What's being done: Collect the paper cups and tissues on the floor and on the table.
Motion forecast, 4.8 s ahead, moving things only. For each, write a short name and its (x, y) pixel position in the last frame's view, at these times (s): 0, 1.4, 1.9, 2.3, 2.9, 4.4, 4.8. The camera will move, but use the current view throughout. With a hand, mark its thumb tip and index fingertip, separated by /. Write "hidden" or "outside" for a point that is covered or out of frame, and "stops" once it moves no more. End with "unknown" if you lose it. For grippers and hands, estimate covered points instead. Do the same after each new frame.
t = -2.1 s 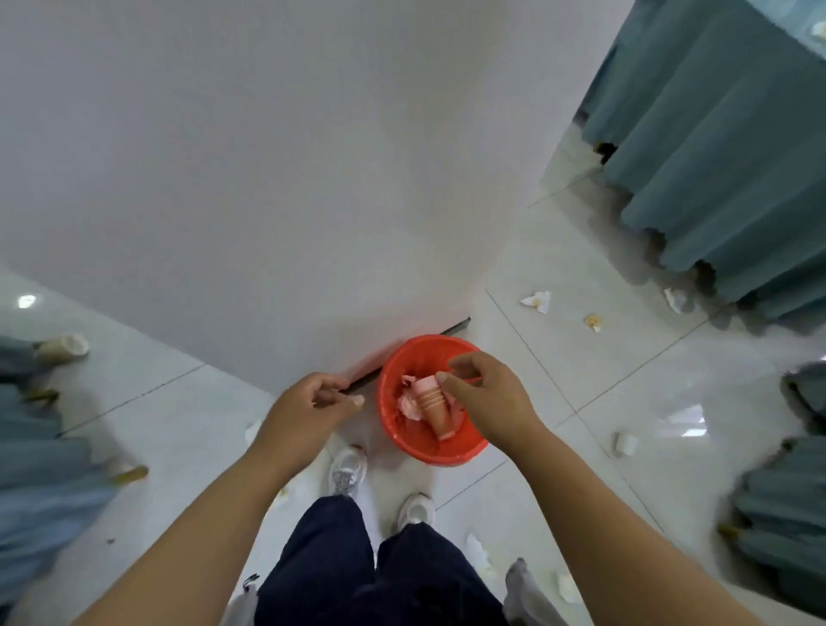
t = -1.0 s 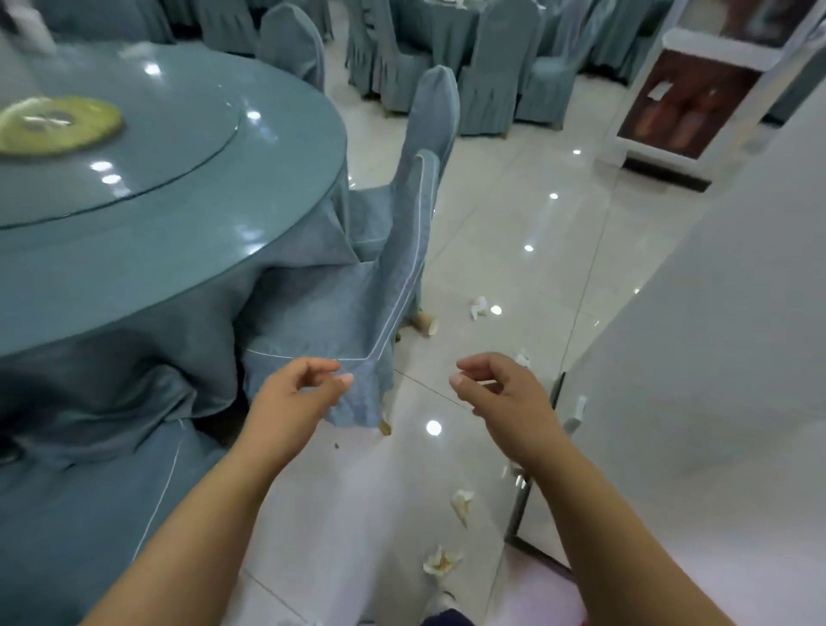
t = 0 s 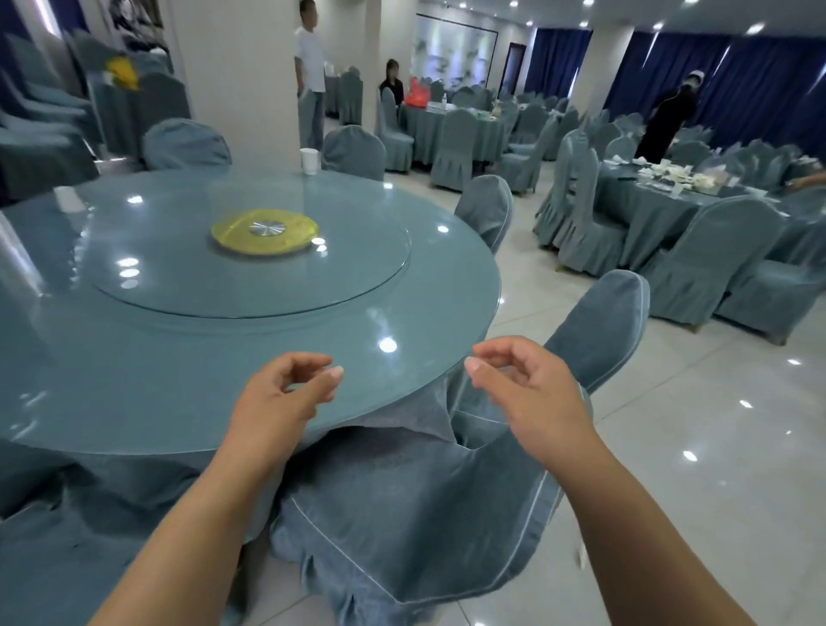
left hand: (345, 371)/(334, 363) (653, 262)/(651, 258) (669, 229)/(658, 230) (661, 206)/(657, 204) (586, 172)/(583, 172) (443, 138)/(441, 138) (418, 138)/(417, 140)
right hand: (466, 358)/(471, 351) (723, 277)/(721, 275) (695, 240)/(693, 238) (684, 207)/(682, 205) (601, 167)/(599, 166) (443, 127)/(443, 128) (407, 127)/(408, 126)

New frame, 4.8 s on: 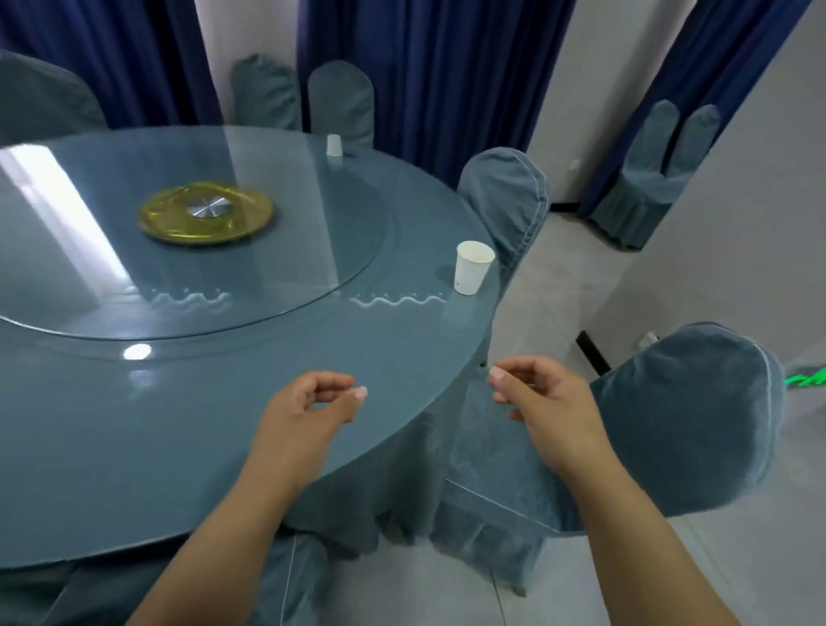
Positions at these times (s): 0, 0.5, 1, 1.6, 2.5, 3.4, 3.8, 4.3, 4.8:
large white paper cup: (472, 267) (472, 267) (471, 263) (625, 250) (825, 540) (638, 522) (635, 522) (644, 534) (656, 531)
brown paper cup: hidden hidden hidden hidden hidden (658, 595) (641, 603) (684, 525) (677, 529)
left hand: (367, 389)/(356, 386) (478, 309)/(468, 302) (489, 267)/(470, 266) (643, 245)/(612, 242) outside/(797, 495) (664, 525)/(627, 498) (664, 536)/(629, 503) (670, 552)/(642, 524) (683, 550)/(658, 507)
right hand: (490, 371)/(491, 371) (540, 293)/(543, 293) (553, 268)/(554, 268) (681, 282)/(682, 278) outside (674, 600)/(674, 594) (630, 590)/(638, 582) (694, 527)/(683, 522) (690, 531)/(662, 522)

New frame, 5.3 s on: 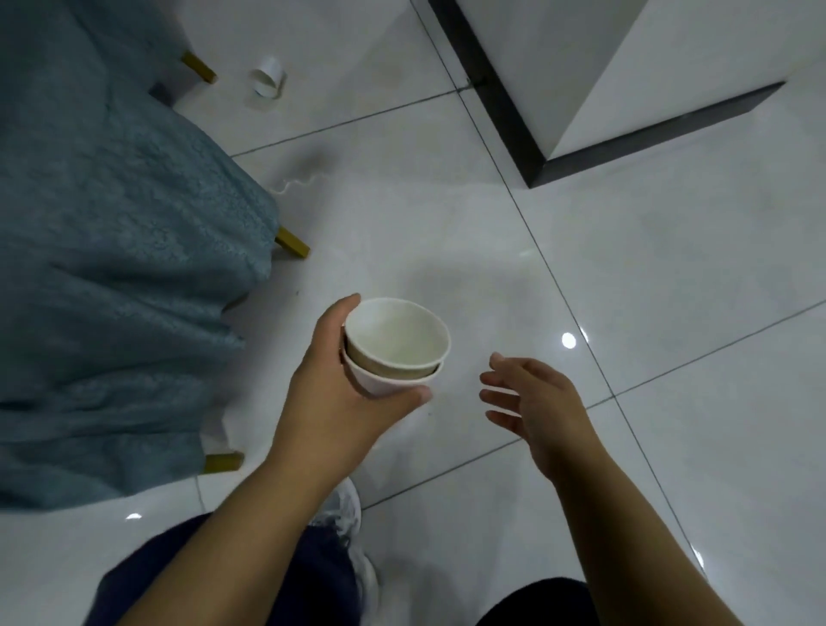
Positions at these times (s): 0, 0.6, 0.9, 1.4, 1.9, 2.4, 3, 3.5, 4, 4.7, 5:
large white paper cup: (382, 385) hidden hidden hidden outside outside outside outside outside outside outside
brown paper cup: (394, 346) hidden hidden hidden hidden outside outside outside outside outside outside
small white paper cup: (267, 77) (267, 77) (267, 77) (267, 77) (267, 77) (267, 77) (267, 77) (277, 81) (287, 85) outside outside

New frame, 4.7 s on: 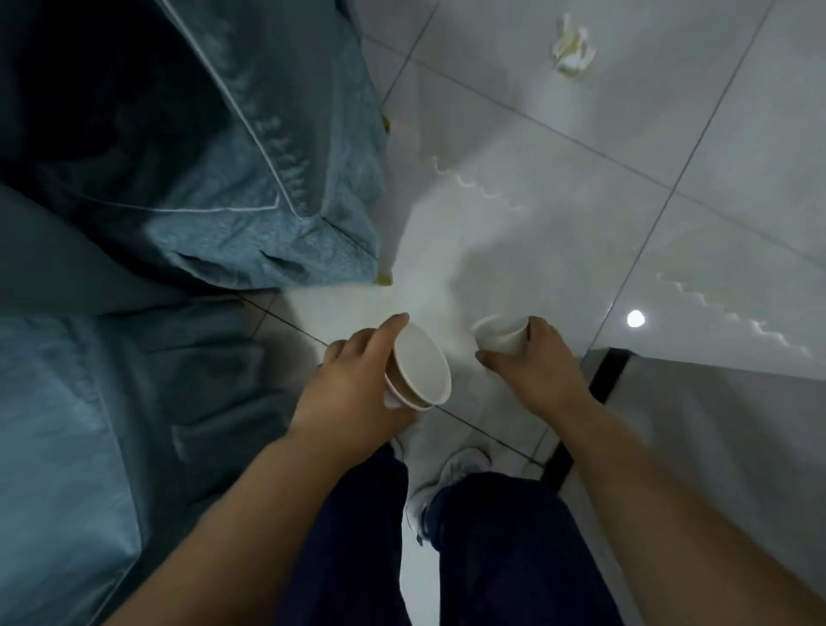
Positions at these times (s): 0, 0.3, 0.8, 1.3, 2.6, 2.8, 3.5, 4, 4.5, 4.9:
large white paper cup: (394, 394) (388, 431) hidden hidden hidden hidden hidden hidden hidden hidden
brown paper cup: (414, 368) (436, 361) hidden hidden hidden hidden hidden hidden hidden hidden
small white paper cup: (501, 336) (626, 287) hidden hidden hidden hidden hidden outside outside outside
left hand: (425, 409)/(406, 306) (464, 473)/(399, 239) unknown
right hand: (475, 351)/(511, 327) (584, 308)/(636, 239) unknown

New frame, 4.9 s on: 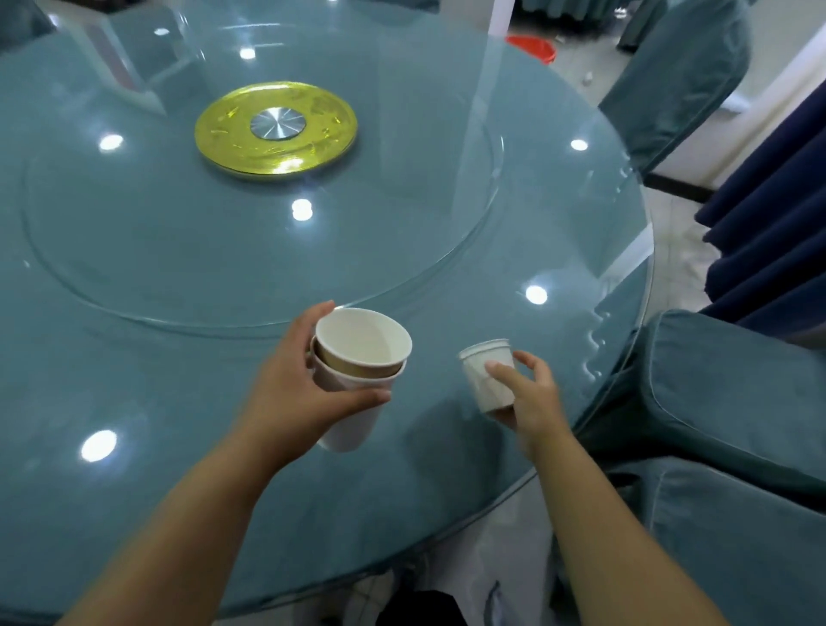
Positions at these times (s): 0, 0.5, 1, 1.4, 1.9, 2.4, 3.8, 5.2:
large white paper cup: (348, 394) (273, 616) outside outside outside outside outside outside
brown paper cup: (361, 345) (312, 547) outside outside outside outside outside outside
small white paper cup: (490, 378) (486, 606) outside outside hidden outside outside outside
small white paper cup: (484, 351) (510, 595) outside outside hidden outside outside outside
left hand: (392, 402)/(345, 306) outside/(321, 484) outside outside outside outside outside outside
right hand: (486, 365)/(505, 355) (475, 599)/(516, 594) outside outside unknown

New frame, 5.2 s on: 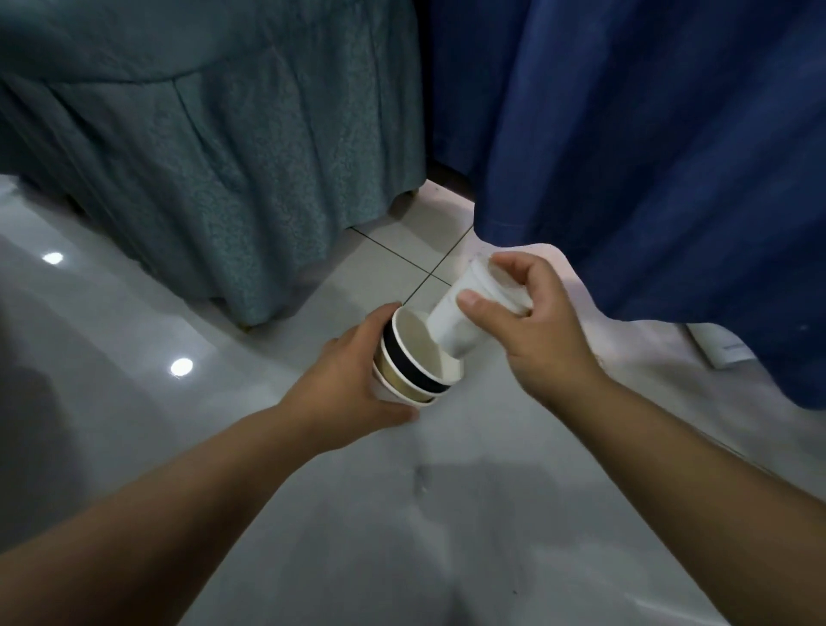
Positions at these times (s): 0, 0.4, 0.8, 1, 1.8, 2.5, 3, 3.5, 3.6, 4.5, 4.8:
large white paper cup: (390, 388) (387, 411) (449, 482) (468, 514) (470, 568) (466, 482) (481, 398) (508, 407) (532, 407) outside outside
brown paper cup: (398, 379) (396, 403) (456, 475) (473, 507) (476, 564) (471, 478) (484, 392) (511, 401) (535, 402) outside outside
small white paper cup: (472, 310) (414, 376) (484, 461) (501, 497) (506, 552) (490, 457) (494, 370) (521, 377) (544, 377) outside outside
small white paper cup: (499, 284) (415, 371) (486, 458) (502, 495) (507, 550) (491, 456) (495, 368) (522, 376) (545, 376) outside outside
black paper cup: (416, 355) (414, 378) (485, 462) (506, 497) (512, 555) (498, 456) (501, 363) (531, 372) (556, 371) outside outside
large stained crumpled tissue: outside outside outside outside outside (522, 596) (577, 421) (584, 434) (597, 449) outside outside
small stained crumpled tissue: (586, 365) (586, 365) (586, 365) (586, 365) (586, 365) (586, 365) (587, 361) (579, 377) (603, 383) outside outside
left hand: (426, 414)/(407, 308) (420, 438)/(402, 320) (480, 519)/(485, 408) (496, 548)/(507, 441) (503, 606)/(516, 494) (500, 512)/(492, 410) (507, 416)/(487, 331) (533, 422)/(514, 338) (554, 426)/(542, 339) outside outside
right hand: (462, 292)/(489, 251) (483, 341)/(491, 330) (526, 527)/(524, 516) outside/(529, 623) outside (556, 608)/(523, 584) (587, 401)/(586, 368) (586, 411)/(580, 378) (598, 424)/(590, 400) outside outside

